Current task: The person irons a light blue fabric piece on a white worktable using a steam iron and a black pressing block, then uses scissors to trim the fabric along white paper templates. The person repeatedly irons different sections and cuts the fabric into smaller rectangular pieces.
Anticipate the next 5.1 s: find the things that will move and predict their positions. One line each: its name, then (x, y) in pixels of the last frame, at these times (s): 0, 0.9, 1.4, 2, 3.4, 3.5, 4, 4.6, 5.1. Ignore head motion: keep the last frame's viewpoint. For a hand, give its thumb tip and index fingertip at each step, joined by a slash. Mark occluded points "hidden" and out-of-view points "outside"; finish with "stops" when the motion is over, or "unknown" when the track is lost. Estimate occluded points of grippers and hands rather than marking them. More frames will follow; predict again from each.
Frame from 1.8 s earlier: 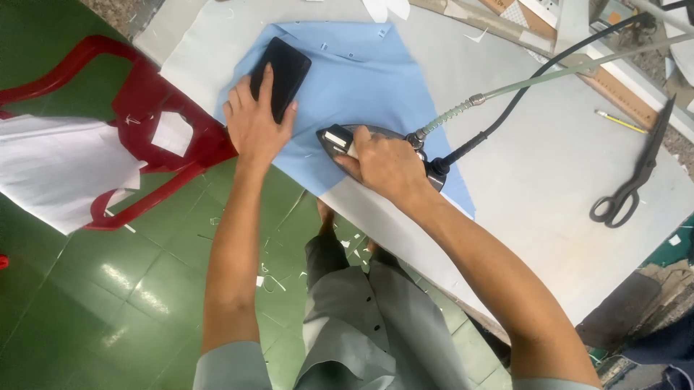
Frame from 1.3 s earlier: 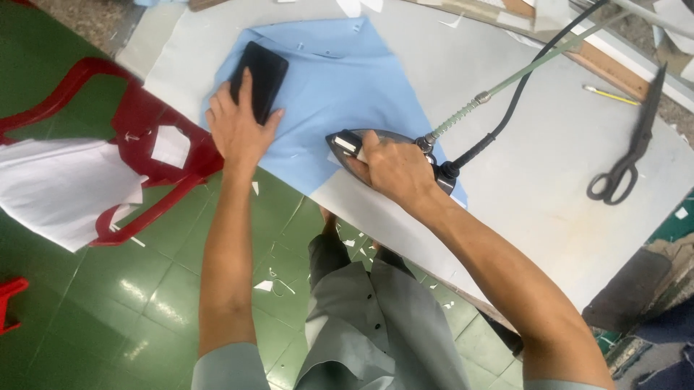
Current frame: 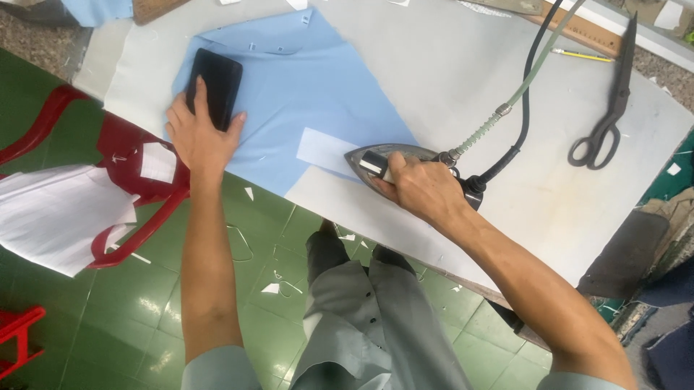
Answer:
steam iron: (412, 177) (331, 152) (377, 163) (456, 195) (540, 181) stops
black pressing block: (211, 93) (212, 92) (210, 93) (209, 93) (530, 94) stops
light blue fabric piece: (291, 103) (291, 103) (291, 103) (291, 103) (291, 103) (291, 103) (297, 116) (299, 120) (291, 114)
left hand: (240, 113)/(202, 82) (243, 115)/(200, 79) (245, 115)/(200, 78) (232, 110)/(201, 79) (245, 121)/(224, 83) (259, 127)/(245, 89) (270, 181)/(262, 142) (309, 48)/(305, 25) (389, 50)/(386, 14)
right hand: (378, 180)/(399, 169) (288, 155)/(316, 148) (338, 170)/(360, 162) (417, 199)/(443, 192) (539, 221)/(550, 196) (461, 207)/(491, 195) (389, 241)/(412, 212) (386, 187)/(400, 169) outside

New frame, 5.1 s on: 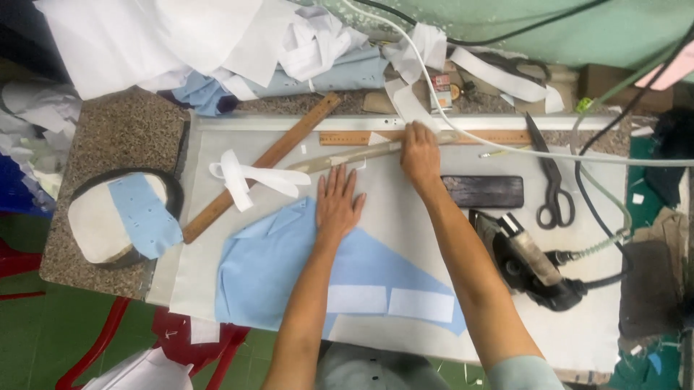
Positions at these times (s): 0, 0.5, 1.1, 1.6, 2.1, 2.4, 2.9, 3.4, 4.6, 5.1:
steam iron: (523, 261) (523, 261) (523, 261) (523, 261) (523, 261) (523, 261) (523, 261) (518, 254) (450, 289) (444, 287)
white interfacing strip: (410, 106) (382, 142) (410, 262) (427, 272) (394, 271) (378, 267) stops
white interfacing strip: hidden (375, 140) (360, 250) (361, 240) (361, 187) stops
left hand: (365, 194)/(354, 171) (365, 192)/(354, 169) (344, 222)/(342, 207) (376, 283)/(370, 248) (377, 264)/(378, 240) (360, 268)/(352, 273) (379, 299)/(368, 280) (392, 308)/(379, 272) (396, 308)/(381, 274) (387, 302)/(371, 270)
right hand: (406, 138)/(409, 124) (392, 154)/(397, 150) (419, 266)/(416, 259) (439, 277)/(441, 270) (412, 272)/(407, 263) (404, 268)/(407, 252) (487, 257)/(490, 250) (512, 244)/(525, 228) (432, 302)/(438, 276) (430, 300)/(437, 277)

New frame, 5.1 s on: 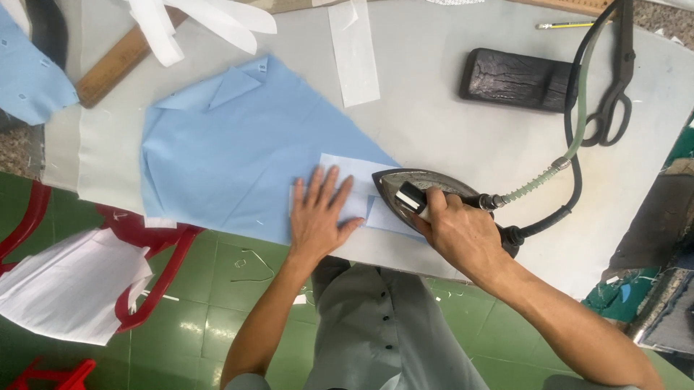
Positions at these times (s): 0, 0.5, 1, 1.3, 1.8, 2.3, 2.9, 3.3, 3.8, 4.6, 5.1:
steam iron: (441, 208) (445, 208) (482, 218) (496, 221) (372, 179) (371, 184) (376, 186) (374, 191) (373, 190) (401, 193) (416, 215)
black pressing block: (519, 80) (519, 80) (519, 80) (519, 80) (519, 80) (519, 80) (533, 133) (477, 244) (246, 189) (208, 152) (208, 153)
left hand: (366, 217)/(352, 177) (356, 214)/(341, 175) (354, 213)/(340, 175) (354, 215)/(338, 175) (321, 216)/(299, 182) (518, 239)/(522, 201) (548, 132)/(542, 91) (509, 248)/(528, 229) (276, 200)/(237, 181) (244, 156)/(194, 136) (239, 155)/(192, 137)
right hand: (421, 221)/(435, 195) (425, 220)/(439, 198) (464, 229)/(483, 210) (472, 228)/(494, 205) (350, 194)/(357, 171) (393, 218)/(371, 199) (337, 193)/(358, 165) (338, 191)/(362, 176) (335, 197)/(361, 174) (369, 194)/(392, 172) (392, 224)/(412, 200)

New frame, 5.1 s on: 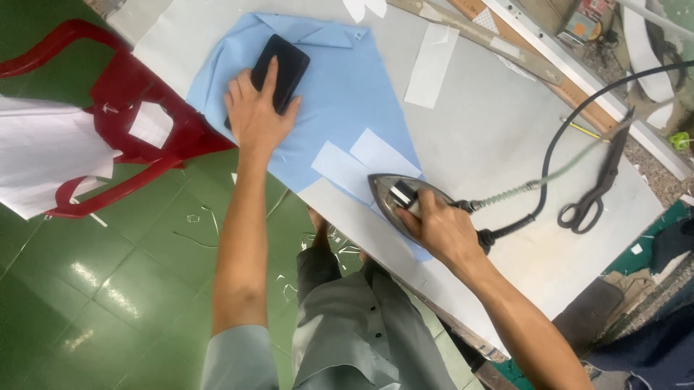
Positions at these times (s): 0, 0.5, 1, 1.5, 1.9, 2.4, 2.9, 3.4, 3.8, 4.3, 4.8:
steam iron: (423, 212) (374, 175) (375, 176) (375, 178) (377, 179) (397, 187) (437, 217) (343, 152) (342, 151) (398, 171) (390, 153)
black pressing block: (273, 80) (273, 81) (264, 86) (264, 85) (263, 85) (265, 85) (266, 83) (249, 69) stops
left hand: (299, 95)/(273, 58) (297, 95)/(274, 59) (286, 102)/(263, 65) (284, 102)/(262, 65) (284, 105)/(264, 69) (289, 105)/(262, 64) (284, 103)/(264, 63) (270, 88)/(247, 49) (273, 95)/(250, 52) stops
right hand: (400, 212)/(423, 200) (344, 174)/(361, 158) (342, 172)/(370, 167) (340, 170)/(371, 164) (342, 172)/(367, 168) (359, 187)/(385, 178) (408, 217)/(437, 214) (303, 164)/(337, 150) (307, 157)/(333, 150) (367, 163)/(394, 159) (355, 144)/(381, 142)

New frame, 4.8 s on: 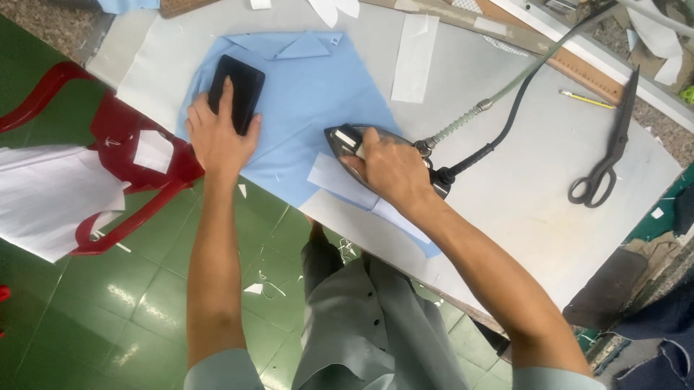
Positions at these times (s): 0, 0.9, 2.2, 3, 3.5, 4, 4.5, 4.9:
steam iron: (384, 160) (385, 163) (380, 157) (397, 164) (483, 197) (501, 170) (425, 187) (414, 214)
black pressing block: (232, 99) (271, 74) (269, 72) (271, 72) (339, 140) (332, 139) (291, 97) (290, 99)
left hand: (259, 114)/(229, 83) (289, 99)/(276, 53) (290, 98)/(276, 52) (288, 100)/(276, 55) (367, 151)/(360, 134) (342, 165)/(359, 138) (316, 120)/(302, 80) (319, 126)/(301, 80)
right hand: (347, 157)/(374, 150) (351, 159)/(374, 152) (346, 153)/(369, 144) (366, 163)/(386, 154) (469, 179)/(495, 180) (507, 210)/(526, 176) (397, 188)/(410, 174) (390, 224)/(400, 204)

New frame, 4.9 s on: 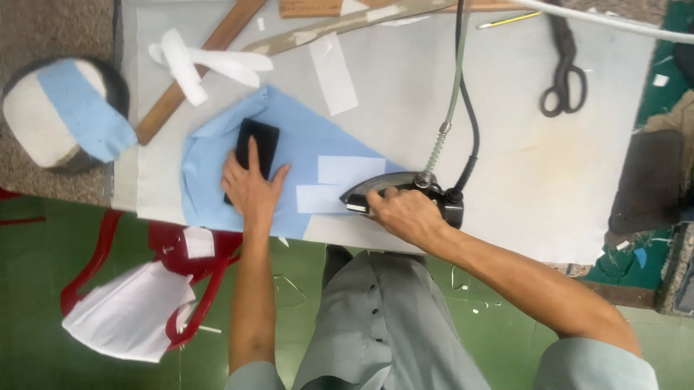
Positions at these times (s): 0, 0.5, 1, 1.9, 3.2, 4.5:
steam iron: (401, 199) (515, 195) (506, 158) stops
black pressing block: (253, 157) (379, 155) (440, 93) stops
light blue fabric piece: (284, 168) (284, 168) (284, 168) (316, 191) (293, 87) (294, 122)
white interfacing strip: (351, 170) (351, 170) (351, 170) (377, 199) (366, 30) (355, 72)
left hand: (287, 166)/(252, 139) (394, 175)/(402, 147) (329, 144)/(317, 118) (280, 186)/(273, 162) (218, 106)/(202, 89) (301, 152)/(281, 122)
right hand: (379, 218)/(378, 197) (497, 189)/(517, 173) (483, 144)/(509, 111) (409, 244)/(413, 214) (361, 123)/(363, 102) (375, 34)/(373, 21)

